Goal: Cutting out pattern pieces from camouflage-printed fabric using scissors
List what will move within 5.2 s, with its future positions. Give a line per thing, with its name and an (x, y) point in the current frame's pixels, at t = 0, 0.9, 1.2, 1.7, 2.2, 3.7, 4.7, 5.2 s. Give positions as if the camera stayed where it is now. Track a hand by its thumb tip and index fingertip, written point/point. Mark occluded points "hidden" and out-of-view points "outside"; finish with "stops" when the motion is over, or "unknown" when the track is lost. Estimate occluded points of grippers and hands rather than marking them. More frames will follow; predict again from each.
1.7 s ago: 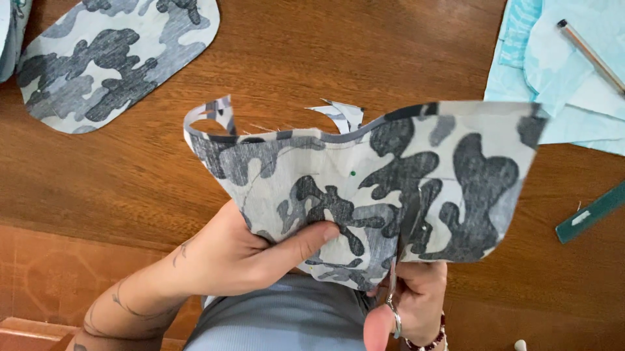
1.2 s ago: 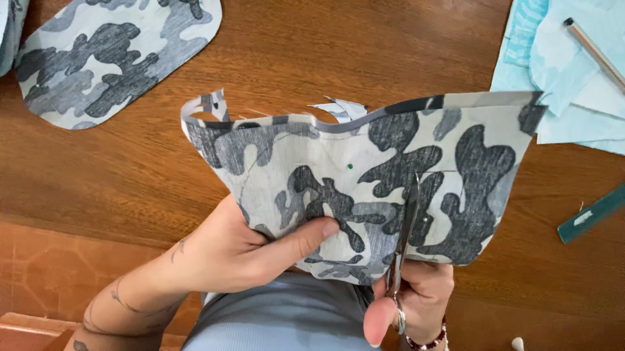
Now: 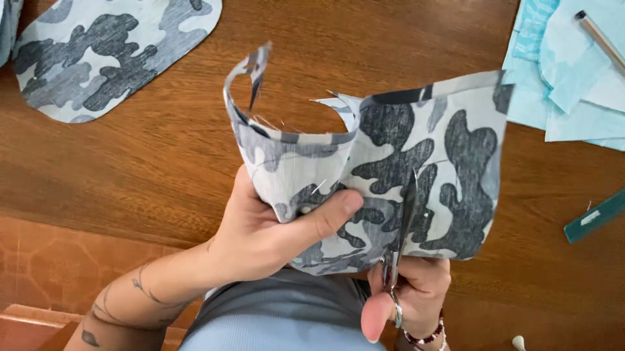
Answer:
metal scissors: (395, 255) (394, 251) (395, 267) (455, 274) (460, 265) (470, 267) (424, 237) (414, 233)
camouflage fabric piece with oval outline: (337, 195) (341, 190) (330, 185) (410, 213) (425, 214) (396, 189) (362, 170) (355, 184)
left hand: (352, 201)/(352, 166) (352, 191)/(352, 160) (341, 190)/(347, 142) (426, 252)/(460, 210) (437, 249)/(447, 227) (413, 227)/(424, 206) (430, 110)/(379, 126) (421, 196)/(384, 158)
right hand: (363, 320)/(382, 297) (353, 303)/(379, 287) (397, 339)/(373, 302) outside/(408, 294) outside/(408, 284) (436, 340)/(449, 304) (426, 332)/(396, 274) (402, 313)/(399, 267)

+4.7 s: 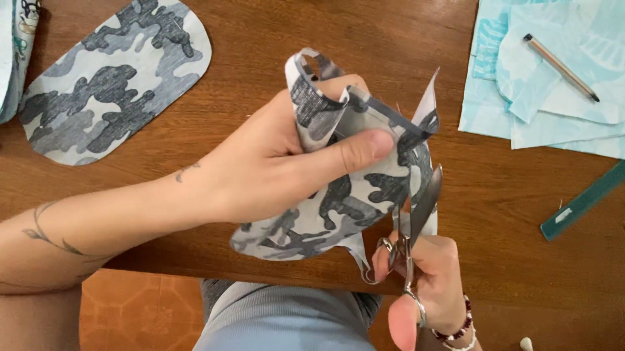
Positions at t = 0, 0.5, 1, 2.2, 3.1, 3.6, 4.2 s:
metal scissors: (405, 244) (397, 241) (431, 243) (410, 226) (422, 254) (396, 216) (419, 199)
camouflage fabric piece with oval outline: (337, 190) (335, 201) (345, 176) (354, 187) (346, 209) (329, 211) (335, 196)
camouflage fabric strip: hidden hidden hidden hidden hidden (424, 208) (434, 237)
left hand: (386, 138)/(348, 152) (392, 207)/(357, 177) (398, 179)/(317, 102) (401, 190)/(344, 129) (404, 200)/(407, 180) (377, 207)/(369, 193) (406, 177)/(393, 174)
right hand: (410, 330)/(386, 281) (390, 315)/(388, 273) (379, 308)/(403, 255) (356, 267)/(426, 261) outside/(431, 292) (410, 319)/(447, 249) (461, 282)/(433, 230)

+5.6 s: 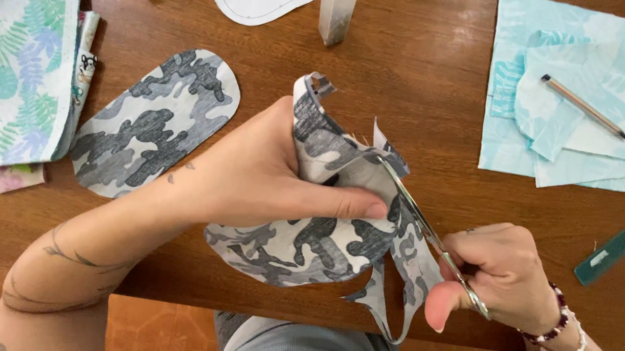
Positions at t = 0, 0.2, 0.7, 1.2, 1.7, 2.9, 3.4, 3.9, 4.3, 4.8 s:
metal scissors: (432, 237) (431, 235) (426, 234) (428, 235) (428, 234) (406, 239) (401, 245) (394, 264) (389, 266) (389, 272)
camouflage fabric piece with oval outline: (317, 229) (311, 228) (313, 221) (307, 230) (296, 225) (296, 231) (292, 235) (283, 245) (268, 250) (274, 249)
camouflage fabric strip: (412, 258) (411, 255) (407, 266) (410, 267) (405, 260) (395, 264) (391, 267) (388, 241) (380, 232) (377, 234)
left hand: (387, 214)/(378, 204) (380, 214)/(373, 200) (384, 198)/(360, 203) (383, 208)/(320, 204) (370, 208)/(311, 202) (337, 242)/(390, 205) (331, 246)/(385, 208) (303, 248)/(367, 226) (293, 250)/(355, 231) (289, 247)/(343, 240)
right hand: (433, 317)/(476, 276) (428, 312)/(482, 275) (436, 320)/(448, 274) (433, 317)/(453, 277) (426, 313)/(462, 278) (430, 330)/(431, 282) (419, 327)/(430, 294) (410, 334)/(443, 291) (403, 333)/(441, 291) (413, 329)/(428, 294)

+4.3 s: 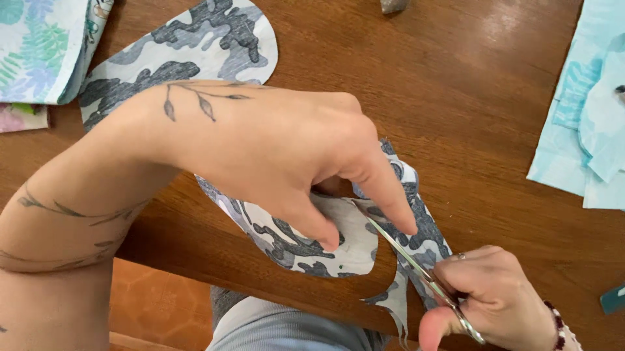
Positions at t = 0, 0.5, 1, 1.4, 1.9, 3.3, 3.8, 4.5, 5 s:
metal scissors: (415, 267) (415, 274) (407, 274) (406, 277) (408, 280) (551, 193) (554, 209) (501, 269) (473, 303)
camouflage fabric piece with oval outline: (293, 236) (297, 235) (289, 239) (284, 238) (279, 237) (279, 212) stops
camouflage fabric strip: (422, 234) (418, 235) (417, 232) (415, 230) (412, 231) (434, 205) (445, 229) (468, 153) (387, 210)
thin camouflage fabric trimming: hidden hidden hidden hidden hidden (378, 84) (367, 33) hidden hidden
left hand: (334, 245)/(409, 233) (328, 241)/(391, 240) (327, 250)/(398, 258) (319, 249)/(388, 257) (311, 252)/(385, 257) (366, 133)/(361, 134) (417, 162)/(453, 148) (422, 151)/(555, 108) (346, 268)/(434, 249)
right hand: (425, 340)/(469, 302) (442, 341)/(451, 302) (429, 345)/(443, 306) (423, 349)/(455, 308) (417, 350)/(462, 303) (534, 277)/(514, 265) (537, 291)/(516, 274) outside/(510, 312) outside/(512, 337)

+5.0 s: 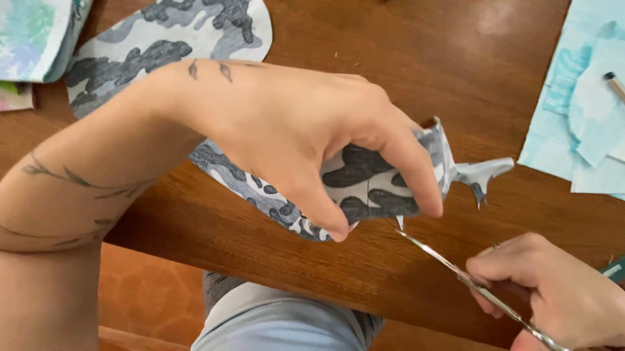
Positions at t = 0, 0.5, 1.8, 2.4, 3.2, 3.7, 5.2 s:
metal scissors: (467, 279) (458, 249) (456, 245) (457, 239) (428, 250) (429, 242) hidden
camouflage fabric strip: (386, 180) (400, 141) (432, 151) (427, 146) (441, 187) (455, 147) (496, 151)
small camouflage fabric offcut: hidden hidden hidden hidden hidden (373, 211) outside
left hand: (345, 237)/(432, 216) (375, 188)/(458, 153) (401, 206)/(503, 162) (387, 187)/(475, 141) (376, 238)/(462, 202) (375, 237)/(483, 163) (458, 207)/(488, 158)
right hand: (519, 345)/(503, 312) (475, 326)/(477, 283) (452, 316)/(467, 287) (443, 307)/(484, 286) (430, 328)/(467, 284) (427, 322)/(466, 279) unknown

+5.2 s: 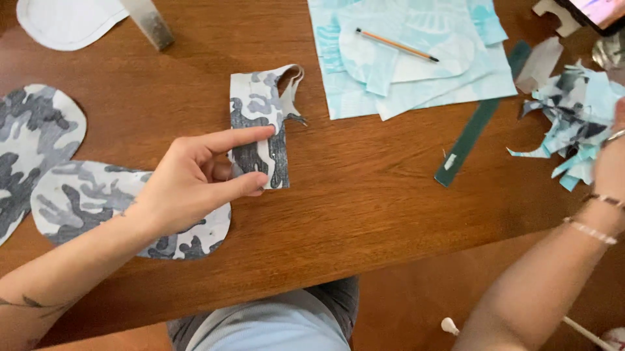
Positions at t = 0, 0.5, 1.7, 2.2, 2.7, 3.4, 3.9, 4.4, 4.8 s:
metal scissors: hidden (318, 231) (302, 254) (309, 257) (311, 256) (353, 232) (348, 237) (294, 273) (289, 273)
camouflage fabric strip: (259, 127) (219, 166) (226, 169) (230, 173) (230, 174) (200, 173) (206, 169) (212, 180) (212, 178)
left hand: (266, 177)/(277, 132) (242, 205)/(243, 181) (256, 218)/(241, 179) (261, 220)/(242, 180) (260, 224)/(243, 184) (237, 227)/(204, 165) (210, 219)/(216, 169) (230, 230)/(209, 170) (237, 240)/(219, 172)

